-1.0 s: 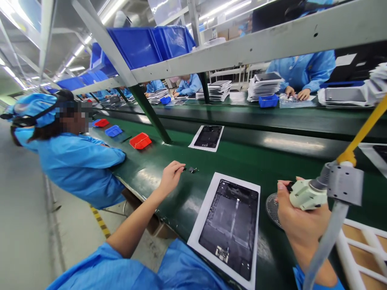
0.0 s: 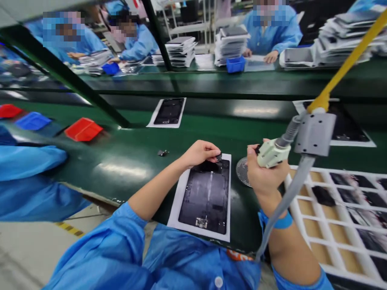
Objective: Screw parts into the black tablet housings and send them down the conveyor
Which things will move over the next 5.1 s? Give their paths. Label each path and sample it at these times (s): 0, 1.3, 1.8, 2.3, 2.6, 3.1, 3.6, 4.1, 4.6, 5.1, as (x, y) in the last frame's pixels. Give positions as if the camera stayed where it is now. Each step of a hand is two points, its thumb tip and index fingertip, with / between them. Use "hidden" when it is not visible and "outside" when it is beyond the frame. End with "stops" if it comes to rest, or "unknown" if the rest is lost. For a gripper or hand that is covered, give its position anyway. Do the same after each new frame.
pale green electric screwdriver: (272, 153) hidden hidden hidden (282, 150) (282, 149) (282, 149) (283, 146) (252, 142) (249, 144)
left hand: (222, 153)/(221, 155) (235, 167)/(231, 164) (235, 167)/(231, 164) (231, 163)/(228, 165) stops

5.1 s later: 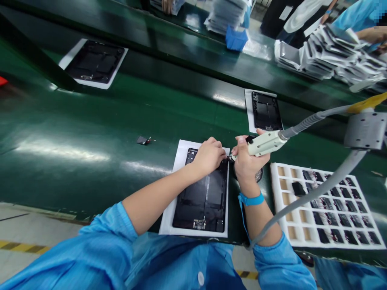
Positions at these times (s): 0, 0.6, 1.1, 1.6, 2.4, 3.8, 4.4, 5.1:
pale green electric screwdriver: (265, 144) (299, 148) (284, 144) (283, 143) (265, 144) (277, 157) (275, 158) (273, 160)
black tablet housing with white sheet: (202, 192) (202, 192) (202, 192) (202, 192) (202, 192) (202, 192) (188, 137) (157, 83)
black tablet housing with white sheet: (265, 111) (265, 111) (265, 111) (265, 111) (265, 111) (265, 111) (265, 111) (229, 100)
left hand: (225, 155)/(223, 158) (225, 155)/(223, 157) (225, 155)/(222, 157) (225, 155)/(223, 157) (224, 153)/(222, 158) (179, 187)/(171, 179) (178, 127)/(174, 123) (213, 105)/(206, 101)
right hand: (241, 135)/(255, 129) (267, 135)/(281, 133) (261, 134)/(274, 132) (260, 133)/(273, 132) (240, 135)/(255, 131) (255, 150)/(262, 144) unknown

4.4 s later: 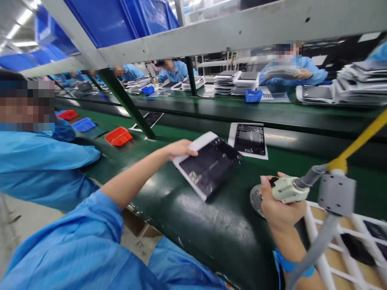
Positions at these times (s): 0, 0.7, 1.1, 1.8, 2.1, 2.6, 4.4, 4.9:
pale green electric screwdriver: (289, 188) (286, 189) (291, 186) (292, 188) (294, 188) (294, 188) (278, 183) (301, 176)
black tablet housing with white sheet: (210, 165) (169, 129) stops
black tablet housing with white sheet: (250, 139) (246, 137) (245, 138) (218, 211) stops
left hand: (201, 157)/(200, 154) (235, 142)/(229, 139) (237, 145)/(234, 142) (184, 174)/(185, 167) (184, 170)/(184, 168) (181, 175)/(179, 171) (242, 179)/(240, 180) (239, 177)/(238, 178)

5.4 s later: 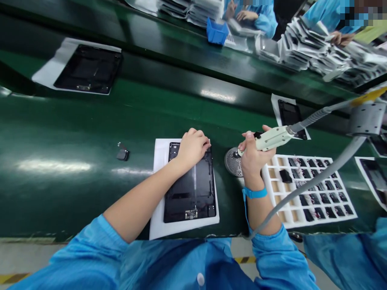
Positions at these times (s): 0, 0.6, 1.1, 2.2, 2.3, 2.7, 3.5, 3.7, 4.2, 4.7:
pale green electric screwdriver: (272, 139) (256, 121) (244, 124) (280, 140) (281, 138) (278, 138) (277, 140) (277, 139) (290, 140) (241, 125)
right hand: (249, 132)/(260, 128) (231, 118)/(246, 111) (219, 120)/(233, 111) (257, 131)/(272, 129) (256, 132)/(272, 128) (255, 131)/(270, 128) (255, 131)/(269, 128) (255, 132)/(270, 128) (260, 127)/(277, 121) (217, 123)/(231, 115)

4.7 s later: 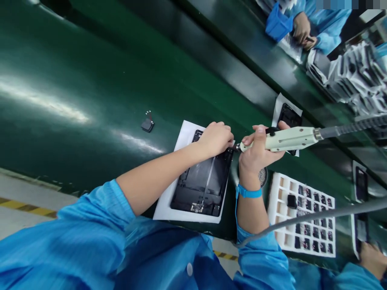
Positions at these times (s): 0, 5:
small black wired part: (148, 124) (139, 125)
left hand: (230, 142)/(229, 144) (147, 132)/(146, 121)

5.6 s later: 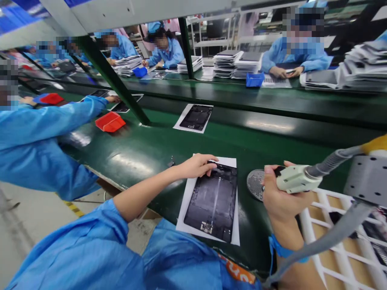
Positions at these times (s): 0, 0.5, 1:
small black wired part: (213, 163) (228, 168) hidden
left hand: (215, 166)/(220, 163) (232, 170)/(233, 166) (235, 170)/(233, 171)

